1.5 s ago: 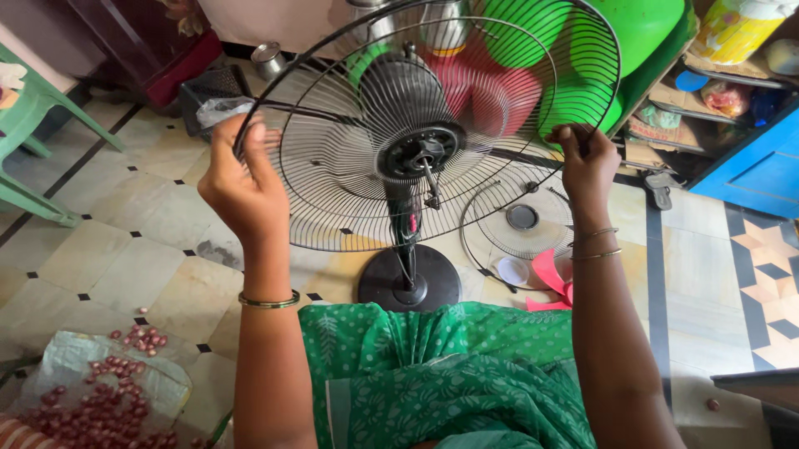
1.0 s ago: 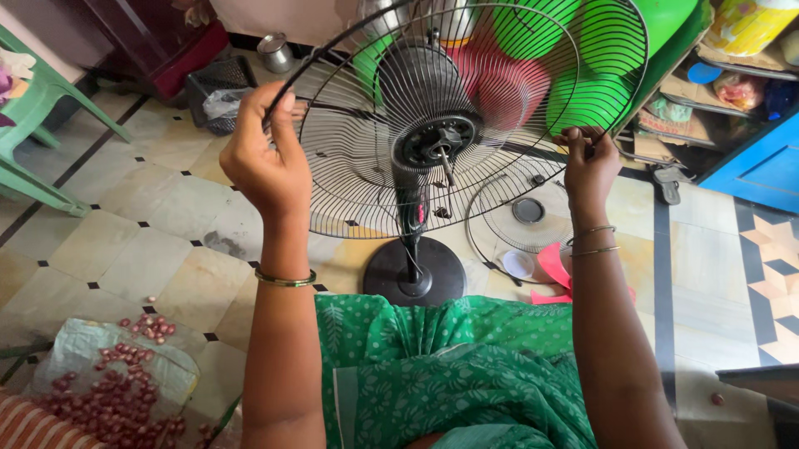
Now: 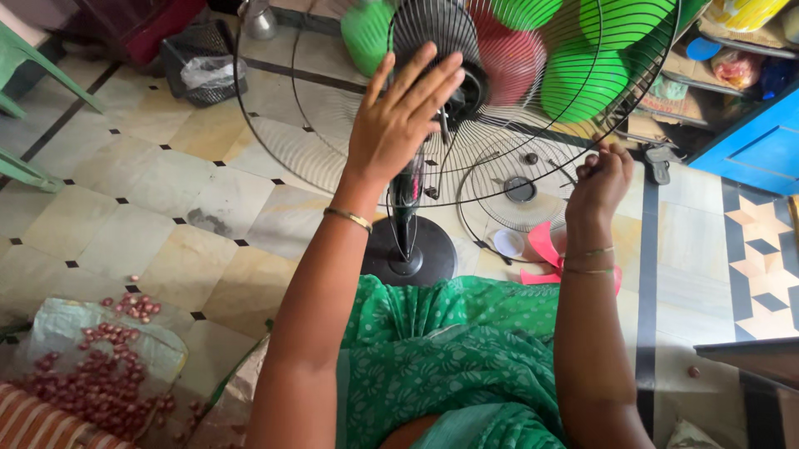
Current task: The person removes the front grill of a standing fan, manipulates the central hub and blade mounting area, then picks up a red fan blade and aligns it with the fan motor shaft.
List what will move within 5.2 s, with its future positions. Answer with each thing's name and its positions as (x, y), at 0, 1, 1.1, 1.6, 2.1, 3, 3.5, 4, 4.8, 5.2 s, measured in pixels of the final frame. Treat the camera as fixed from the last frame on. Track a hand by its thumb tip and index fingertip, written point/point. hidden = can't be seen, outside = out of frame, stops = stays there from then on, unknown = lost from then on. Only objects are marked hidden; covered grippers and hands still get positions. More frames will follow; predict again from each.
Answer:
black wire fan grille with motor hub: (449, 85) (415, 32) (414, 26) (410, 25) (411, 25) (408, 22) (412, 26) (403, 23) (408, 31) (415, 31)
left hand: (438, 126)/(458, 67) (420, 55)/(412, 26) (423, 48)/(418, 18) (422, 49)/(418, 19) (423, 47)/(418, 20) (425, 44)/(419, 20) (427, 50)/(422, 23) (422, 42)/(419, 15) (466, 40)/(461, 34) (463, 41)/(463, 42)
right hand: (608, 146)/(616, 141) (492, 56)/(499, 55) (479, 52)/(486, 41) (467, 45)/(462, 33) (465, 42)/(465, 35) (486, 53)/(493, 42) (467, 58)/(479, 52) (454, 44)/(466, 38) (473, 25)/(479, 52) (469, 44)/(486, 40)

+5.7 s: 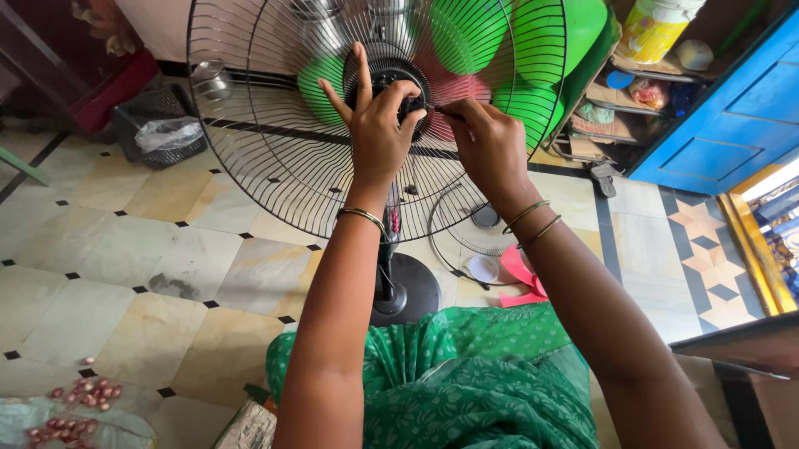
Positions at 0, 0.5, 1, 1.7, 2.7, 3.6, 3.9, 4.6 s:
right hand: (445, 114)/(447, 109) (443, 115)/(442, 108) (440, 111)/(442, 106) (442, 106)/(448, 100) (442, 112)/(435, 99) (446, 108)/(444, 96) (439, 112)/(444, 106) (433, 103)/(446, 120)

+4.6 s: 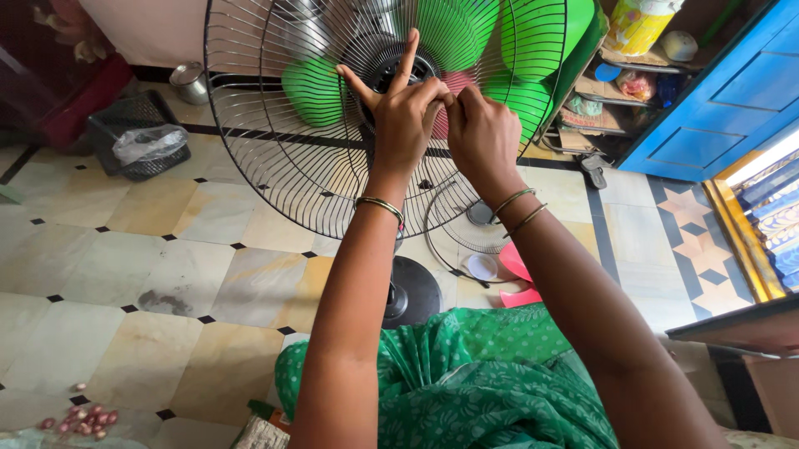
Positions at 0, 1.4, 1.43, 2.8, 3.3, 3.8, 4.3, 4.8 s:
black wire fan grille with motor hub: (390, 86) (398, 104) (397, 105) (387, 101) stops
left hand: (447, 87)/(447, 97) (443, 128)/(408, 81) (443, 128)/(408, 81) (417, 100)/(411, 94) (389, 119)/(404, 93) (410, 103)/(404, 101) (404, 100)/(400, 98) (406, 102)/(405, 103)
right hand: (449, 96)/(462, 113) (430, 99)/(436, 91) (430, 99)/(436, 91) (429, 116)/(426, 105) (415, 112)/(420, 104) (413, 127)/(409, 113) (406, 114)/(416, 106) (423, 123)/(425, 115)

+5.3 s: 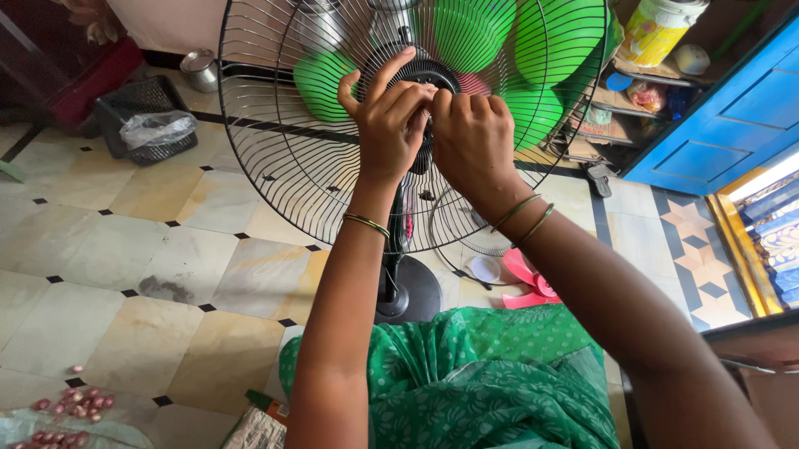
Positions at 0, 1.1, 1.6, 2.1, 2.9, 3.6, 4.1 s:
left hand: (434, 95)/(434, 99) (406, 141)/(396, 89) (414, 152)/(405, 98) (415, 146)/(402, 114) (415, 144)/(402, 114) (412, 144)/(404, 129) (412, 134)/(407, 125)
right hand: (445, 118)/(446, 112) (432, 123)/(440, 119) (417, 150)/(434, 152) (417, 149)/(431, 152) (420, 150)/(433, 152) (403, 143)/(421, 148) (426, 157)/(419, 141)

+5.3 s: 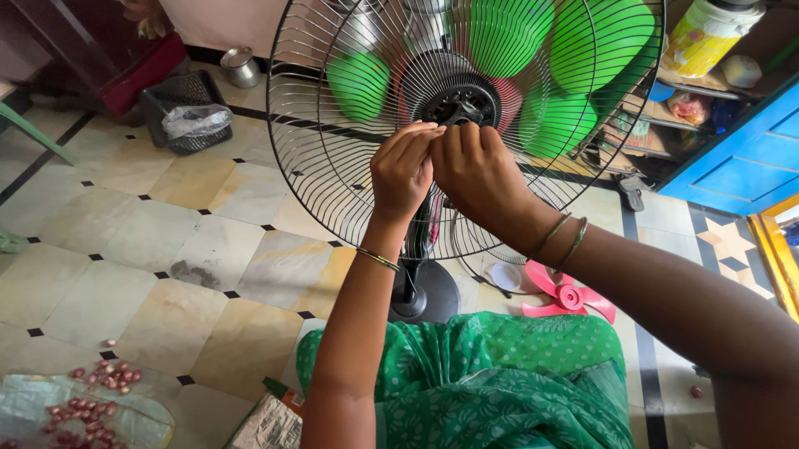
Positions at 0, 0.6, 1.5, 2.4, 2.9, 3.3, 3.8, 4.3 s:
left hand: (435, 138)/(440, 129) (440, 138)/(443, 127) (447, 184)/(447, 179) (475, 184)/(476, 171) (476, 183)/(478, 170) (476, 182)/(480, 169) (474, 182)/(480, 169) (470, 162)/(475, 153)
right hand: (454, 161)/(457, 148) (452, 152)/(455, 147) (453, 204)/(453, 193) (481, 192)/(489, 189) (481, 191)/(490, 187) (482, 191)/(491, 187) (479, 188)/(488, 187) (487, 180)/(490, 169)

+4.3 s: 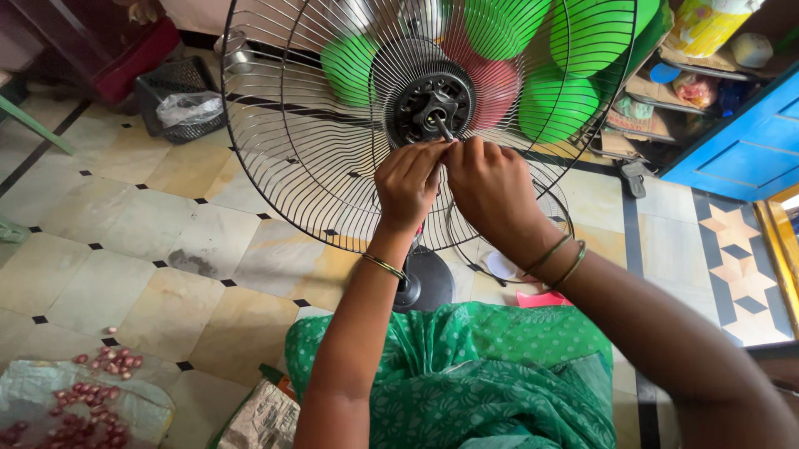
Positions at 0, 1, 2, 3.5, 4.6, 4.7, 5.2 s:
black wire fan grille with motor hub: (429, 99) (429, 99) (429, 99) (421, 108) (432, 88) (440, 92) (450, 105)
left hand: (444, 151)/(448, 142) (451, 159)/(455, 150) (447, 164)/(457, 156) (268, 175)/(279, 164) (290, 161)/(296, 151) (295, 157)/(302, 148) (308, 164)/(319, 161)
right hand: (462, 170)/(465, 159) (465, 182)/(466, 174) (456, 166)/(466, 179) (589, 123)/(564, 131) (548, 102)/(540, 118) (545, 113)/(536, 128) (548, 133)/(536, 146)

